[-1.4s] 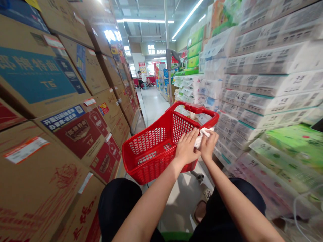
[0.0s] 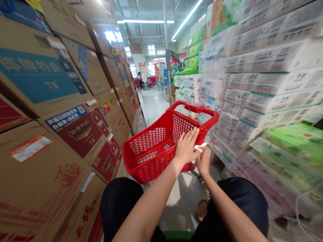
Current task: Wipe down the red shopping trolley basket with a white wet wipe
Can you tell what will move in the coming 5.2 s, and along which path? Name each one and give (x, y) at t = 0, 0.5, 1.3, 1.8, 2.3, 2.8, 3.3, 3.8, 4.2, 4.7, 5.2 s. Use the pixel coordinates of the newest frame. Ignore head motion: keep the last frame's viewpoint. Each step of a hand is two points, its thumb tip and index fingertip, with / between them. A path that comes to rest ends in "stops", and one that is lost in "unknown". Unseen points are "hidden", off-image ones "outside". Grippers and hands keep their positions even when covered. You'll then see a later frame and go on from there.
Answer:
red shopping trolley: (166, 145) (166, 146) (165, 146) (165, 146) (162, 148) (161, 144) (164, 139) (164, 136) (165, 133) (167, 132) (169, 133)
white wet wipe: (200, 149) (203, 142) (200, 152) (208, 129) (211, 112) (209, 117) (193, 126) (187, 129) (193, 126) (189, 129) (189, 136)
left hand: (198, 149)/(200, 131) (197, 149)/(200, 131) (198, 149)/(200, 131) (197, 151)/(199, 132) (197, 154)/(200, 134) (185, 151)/(193, 135) (193, 143)/(192, 126) (198, 141)/(192, 129) (189, 140)/(183, 124) (184, 141)/(173, 119) (192, 139)/(181, 115)
right hand: (200, 151)/(200, 148) (203, 146)/(203, 143) (198, 152)/(200, 150) (211, 130)/(212, 126) (213, 117)/(212, 115) (211, 120)/(211, 122) (197, 133)/(192, 130) (195, 135)/(186, 131) (200, 128)/(194, 126) (193, 132)/(185, 128) (185, 133)/(177, 129)

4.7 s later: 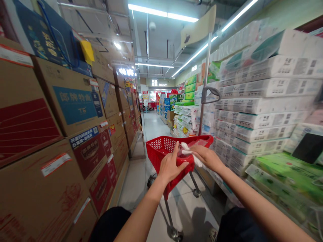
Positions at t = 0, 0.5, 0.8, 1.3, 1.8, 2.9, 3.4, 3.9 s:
white wet wipe: (191, 153) (192, 159) (192, 144) (194, 143) (190, 143) (185, 144) (184, 147) (189, 145)
left hand: (187, 163)/(177, 144) (194, 162)/(185, 141) (188, 160)/(182, 146) (186, 161)/(183, 148) (181, 158)/(174, 145) (176, 159)/(169, 140) (177, 159)/(172, 140) (179, 160)/(173, 140)
right hand: (194, 155)/(188, 151) (188, 156)/(181, 152) (196, 148)/(190, 144) (198, 144)/(193, 141) (193, 146)/(189, 143) (188, 147)/(184, 143) (188, 150)/(184, 145) (193, 153)/(188, 145)

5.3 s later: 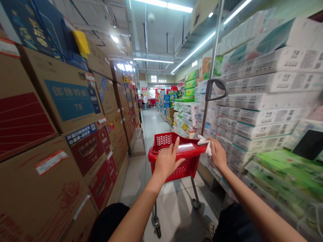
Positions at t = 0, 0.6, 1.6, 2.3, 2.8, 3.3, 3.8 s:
white wet wipe: (205, 144) (187, 147) (177, 142) (186, 152) (194, 148) (198, 145) (206, 143)
left hand: (184, 158)/(179, 138) (184, 158)/(178, 138) (180, 155)/(179, 137) (184, 159)/(186, 142) (177, 152)/(179, 147) (180, 149)/(186, 140) (186, 138)/(190, 139)
right hand: (212, 144)/(205, 141) (191, 149)/(184, 143) (180, 150)/(174, 142) (188, 151)/(185, 142) (210, 138)/(210, 140) (209, 136)/(211, 135) (237, 143)/(219, 129)

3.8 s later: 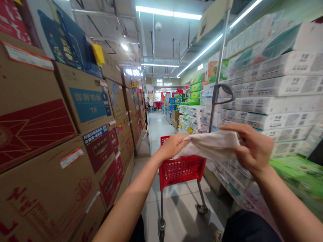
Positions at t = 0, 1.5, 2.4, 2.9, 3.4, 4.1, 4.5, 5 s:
red shopping trolley: (182, 163) (182, 160) (180, 160) (179, 160) (181, 160) stops
white wet wipe: (209, 145) (194, 151) (199, 150) (190, 153) (181, 156) (199, 153) (192, 150) (206, 149)
left hand: (190, 141)/(195, 142) (189, 155)/(186, 144) (179, 163)/(173, 138) (176, 163)/(172, 137) (173, 161)/(173, 139) (178, 160)/(184, 149) (179, 163)/(184, 149) (182, 167)/(187, 150)
right hand: (237, 145)/(222, 132) (192, 148)/(192, 139) (196, 145)/(193, 142) (188, 154)/(184, 145) (174, 162)/(169, 151) (200, 155)/(196, 145) (186, 155)/(182, 144) (209, 147)/(206, 147)

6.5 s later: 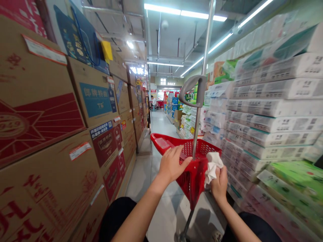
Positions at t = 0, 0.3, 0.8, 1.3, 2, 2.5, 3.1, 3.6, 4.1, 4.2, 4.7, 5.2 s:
red shopping trolley: (189, 165) (195, 165) (197, 168) (198, 168) (198, 165) (195, 162) (193, 161) (194, 161) (191, 162) (191, 162) (187, 162) (184, 161)
white wet wipe: (213, 167) (188, 148) (186, 142) (185, 154) (196, 163) (203, 162) (203, 165) (187, 161) (202, 166) (191, 163) (213, 170) (210, 168)
left hand: (191, 157)/(185, 146) (192, 155)/(182, 137) (190, 157)/(180, 137) (189, 156)/(181, 137) (188, 155)/(184, 141) (180, 153)/(179, 144) (179, 155)/(175, 138) (177, 158)/(182, 146) (178, 165)/(182, 155) (177, 166)/(182, 155) (174, 167)/(180, 156) (174, 169)/(178, 156)
right hand: (214, 168)/(212, 159) (189, 151)/(193, 139) (191, 139)/(188, 134) (187, 158)/(186, 149) (190, 166)/(189, 154) (198, 163)/(193, 155) (197, 163)/(193, 157) (180, 163)/(177, 152) (195, 164)/(191, 156) (186, 164)/(183, 154) (200, 171)/(198, 160) (201, 175)/(201, 161)

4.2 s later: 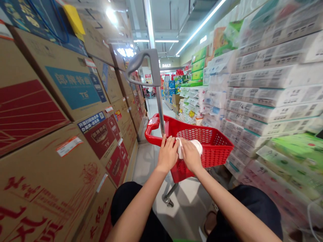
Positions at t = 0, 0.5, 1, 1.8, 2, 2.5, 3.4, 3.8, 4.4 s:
red shopping trolley: (190, 147) (186, 146) (183, 146) (180, 145) (180, 145) (173, 144) (176, 148) (178, 148) (179, 146)
white wet wipe: (190, 147) (212, 151) (210, 150) (219, 153) (221, 159) (204, 162) (205, 169) (190, 174) (189, 175)
left hand: (176, 151)/(180, 140) (173, 152)/(178, 141) (173, 154)/(176, 141) (175, 156)/(176, 142) (185, 161)/(185, 145) (175, 158)/(177, 148) (176, 156)/(178, 155) (175, 154)/(178, 152) (174, 153)/(176, 153)
right hand: (184, 148)/(181, 139) (199, 153)/(197, 143) (200, 157)/(200, 144) (214, 154)/(212, 148) (203, 155)/(201, 148) (204, 162)/(200, 156) (205, 166)/(200, 164) (189, 174)/(187, 171) (189, 175)/(185, 170)

